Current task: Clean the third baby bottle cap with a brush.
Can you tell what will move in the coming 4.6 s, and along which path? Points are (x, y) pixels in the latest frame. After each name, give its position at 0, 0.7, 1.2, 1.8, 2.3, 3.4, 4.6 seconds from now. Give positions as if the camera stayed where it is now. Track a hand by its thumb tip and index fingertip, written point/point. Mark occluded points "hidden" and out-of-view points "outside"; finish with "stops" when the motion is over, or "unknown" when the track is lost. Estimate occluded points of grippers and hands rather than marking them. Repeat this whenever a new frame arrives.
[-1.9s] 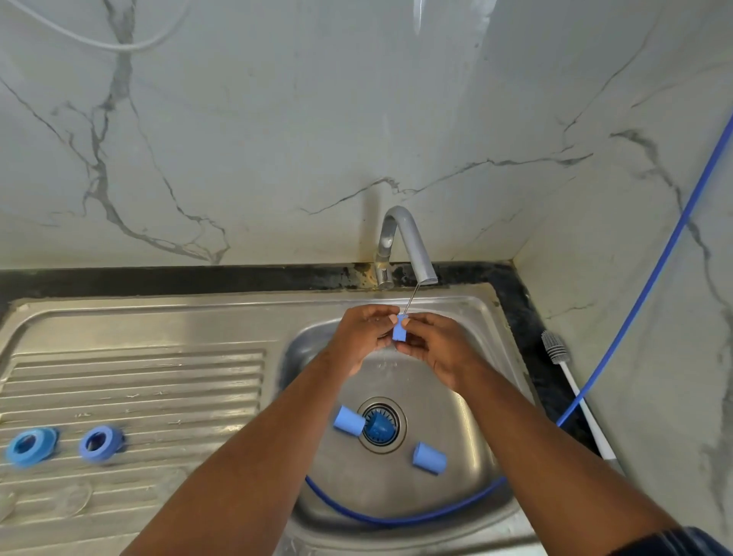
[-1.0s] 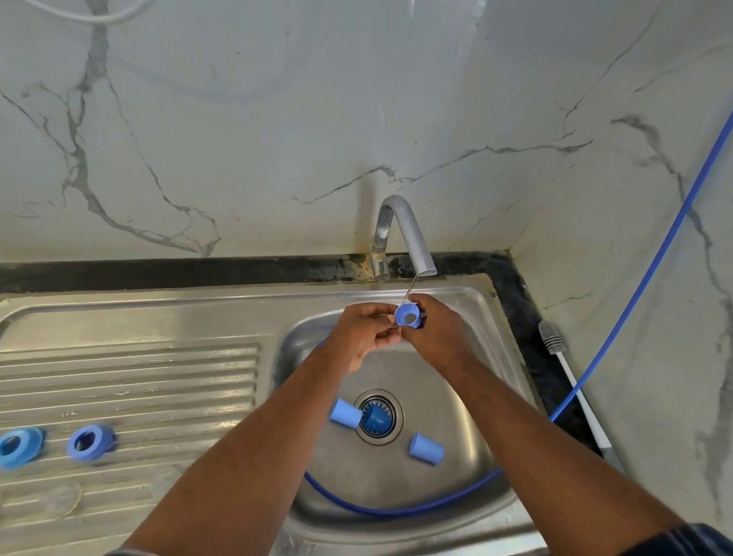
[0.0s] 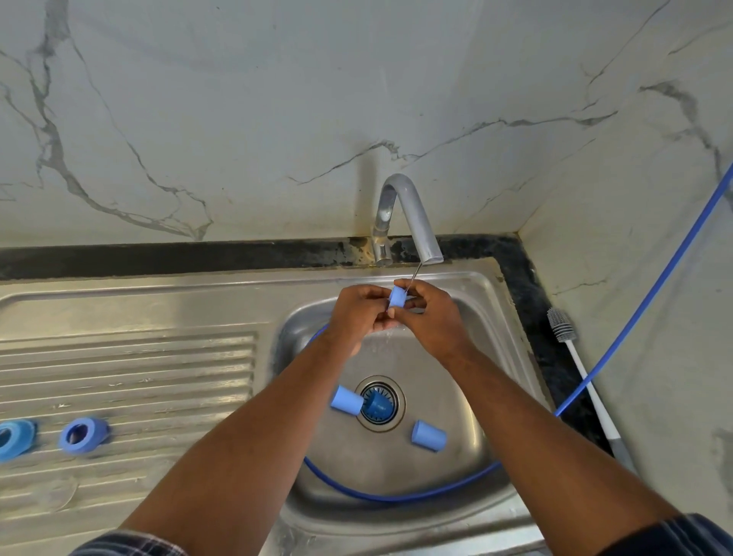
light blue baby bottle cap ring: (397, 298) (400, 306) (392, 311) (499, 391) (499, 413) (420, 357) (377, 342)
white and grey bottle brush: (598, 402) (598, 402) (598, 402) (598, 402) (581, 412) (506, 483) (453, 445)
left hand: (392, 305)/(396, 298) (398, 292)/(399, 297) (385, 301)/(391, 299) (499, 386)/(496, 389) (494, 400)/(502, 417) (405, 337)/(432, 359) (359, 319)/(397, 341)
right hand: (390, 311)/(396, 286) (398, 323)/(400, 294) (408, 325)/(410, 304) (585, 405)/(576, 400) (614, 441)/(609, 433) (518, 534)/(532, 533) (450, 488)/(469, 503)

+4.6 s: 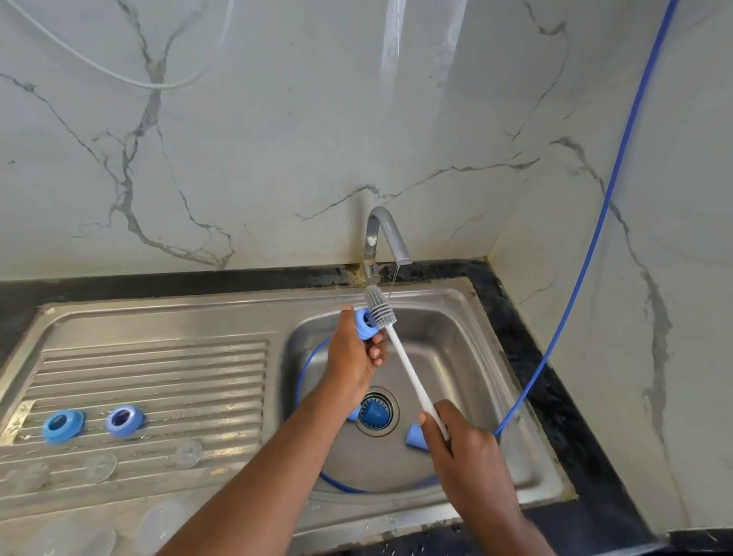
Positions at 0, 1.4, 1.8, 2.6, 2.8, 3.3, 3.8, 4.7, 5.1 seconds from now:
light blue baby bottle cap ring: (365, 324) (356, 314) (359, 310) (350, 327) (346, 329) (353, 328) (351, 338) (349, 336) (343, 330)
white and grey bottle brush: (431, 410) (433, 392) (441, 389) (443, 391) (438, 394) (447, 394) (443, 404) (437, 409) (425, 417)
left hand: (351, 308)/(380, 323) (346, 298)/(373, 311) (345, 294)/(374, 306) (345, 309)/(348, 332) (338, 308)/(345, 338) (341, 323)/(356, 330) (341, 328)/(359, 331) (339, 322)/(355, 330) (329, 316)/(343, 330)
right hand: (422, 421)/(437, 433) (435, 398)/(445, 408) (440, 400)/(452, 411) (451, 400)/(461, 411) (441, 406)/(454, 416) (449, 403)/(461, 415) (448, 413)/(464, 423) (437, 417)/(450, 432) (428, 428)/(442, 437)

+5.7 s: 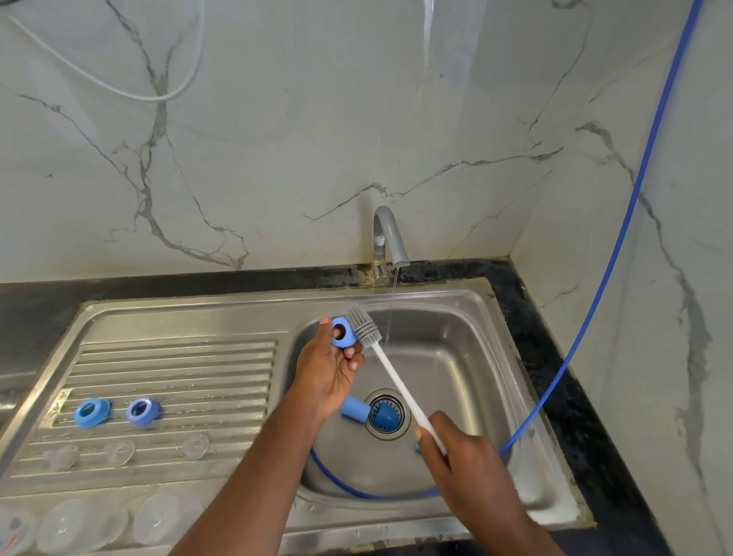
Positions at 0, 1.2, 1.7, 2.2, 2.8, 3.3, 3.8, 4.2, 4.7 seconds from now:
light blue baby bottle cap ring: (342, 332) (346, 345) (346, 332) (360, 337) (362, 329) (358, 319) (344, 315) (360, 344) (368, 336)
white and grey bottle brush: (425, 423) (416, 434) (429, 443) (428, 422) (436, 417) (434, 434) (427, 441) (438, 451) (452, 451)
left hand: (329, 319)/(350, 327) (334, 326)/(366, 338) (329, 314)/(368, 321) (351, 322)/(375, 327) (347, 311)/(384, 323) (345, 310)/(384, 312) (327, 304)/(366, 311) (373, 328)/(377, 334) (363, 318)/(383, 337)
right hand: (420, 436)/(433, 442) (410, 449)/(423, 452) (422, 460)/(439, 464) (421, 437)/(440, 448) (431, 435)/(449, 440) (429, 448)/(446, 458) (424, 463)/(429, 462) (429, 468)/(439, 486) (445, 464)/(460, 466)

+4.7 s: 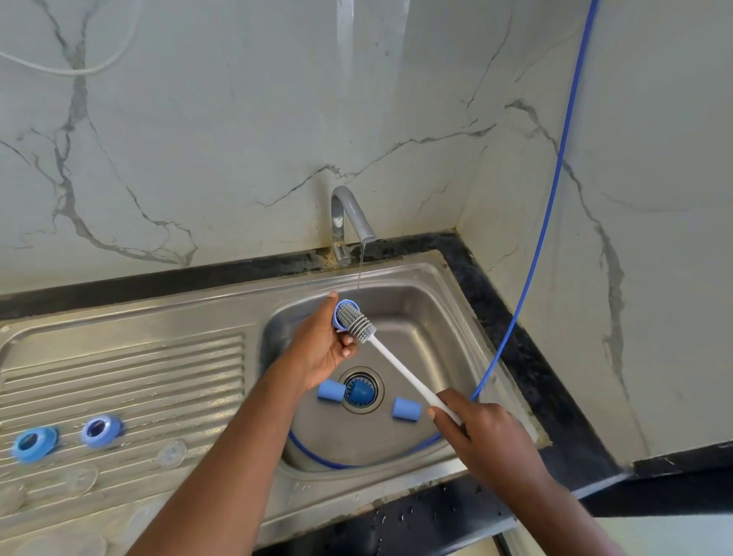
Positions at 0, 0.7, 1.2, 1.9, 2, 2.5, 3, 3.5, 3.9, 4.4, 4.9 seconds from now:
light blue baby bottle cap ring: (345, 314) (346, 312) (341, 310) (329, 324) (327, 327) (327, 337) (315, 306) (326, 320) (333, 319) (353, 325) (489, 371)
white and grey bottle brush: (438, 404) (451, 374) (441, 366) (442, 367) (447, 360) (447, 361) (425, 367) (434, 363) (446, 363) (470, 364) (600, 444)
left hand: (338, 297)/(359, 314) (346, 288)/(360, 316) (335, 290)/(349, 311) (329, 300)/(337, 325) (328, 302)/(335, 331) (330, 312)/(331, 344) (310, 291)/(331, 312) (323, 299)/(335, 324) (332, 296)/(344, 323) (345, 304)/(365, 326) (486, 352)/(502, 375)
right hand: (434, 415)/(445, 415) (449, 383)/(459, 377) (441, 359)/(443, 367) (441, 360)/(437, 355) (442, 358)/(445, 351) (450, 377)/(452, 362) (419, 367)/(418, 363) (427, 361)/(436, 362) (441, 363)/(449, 359) (468, 358)/(473, 365) (602, 442)/(603, 441)

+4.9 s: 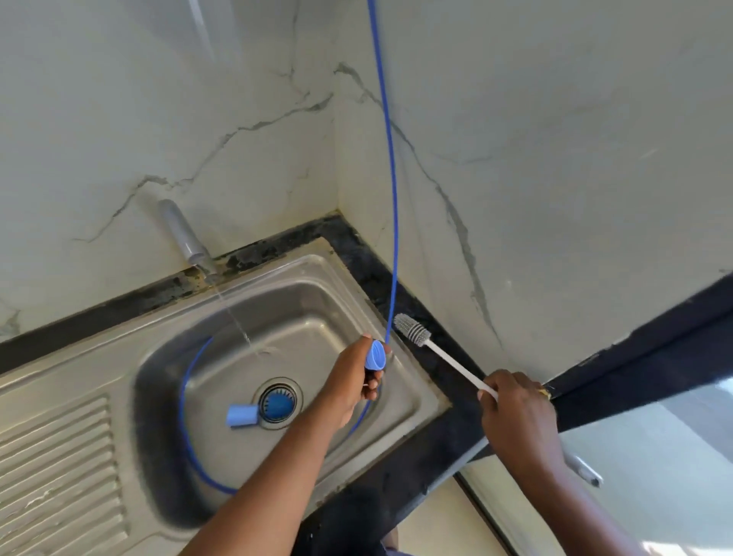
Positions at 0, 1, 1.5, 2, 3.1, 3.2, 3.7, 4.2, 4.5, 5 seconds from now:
light blue baby bottle cap ring: (376, 355) (278, 362) (237, 317) (226, 310) (233, 310) (233, 311) (240, 309) (228, 324) (222, 314) (239, 310)
white and grey bottle brush: (490, 392) (414, 322) stops
left hand: (368, 338)/(389, 356) (273, 350)/(276, 359) (231, 308)/(239, 303) (215, 305)/(225, 307) (227, 311)/(229, 306) (225, 316)/(231, 307) (229, 316)/(239, 312) (218, 319)/(223, 321) (214, 315)/(217, 306) (234, 314)/(239, 313)
right hand: (485, 394)/(487, 392) (414, 341)/(416, 330) (245, 315)/(243, 310) (219, 320)/(223, 306) (229, 326)/(228, 306) (229, 327)/(227, 306) (234, 321)/(234, 306) (227, 342)/(226, 323) (226, 321)/(222, 306) (236, 315)/(233, 305)

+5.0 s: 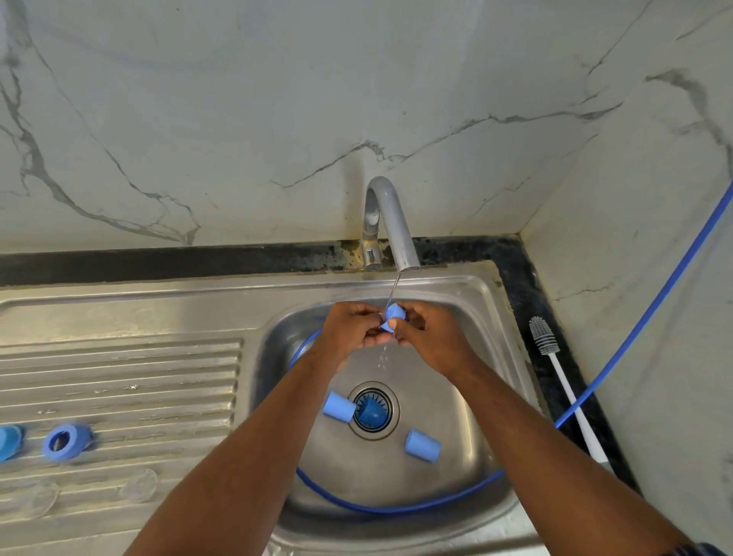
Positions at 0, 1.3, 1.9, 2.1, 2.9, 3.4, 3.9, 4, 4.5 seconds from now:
light blue baby bottle cap ring: (393, 318) (385, 309) (369, 327) (373, 321) (388, 315) (382, 324) (386, 322) (386, 324) (387, 318)
left hand: (385, 318)/(388, 318) (376, 318)/(382, 307) (353, 316)/(359, 324) (366, 310)/(367, 310) (387, 323)/(388, 303) (383, 337)/(382, 312) (380, 329)/(383, 323) (379, 335)/(380, 325) (365, 343)/(368, 320)
right hand: (390, 323)/(389, 311) (385, 322)/(385, 300) (370, 338)/(365, 321) (370, 338)/(373, 313) (390, 321)/(387, 303) (383, 320)/(382, 316) (386, 331)/(387, 311) (390, 318)/(388, 309) (382, 336)/(383, 306)

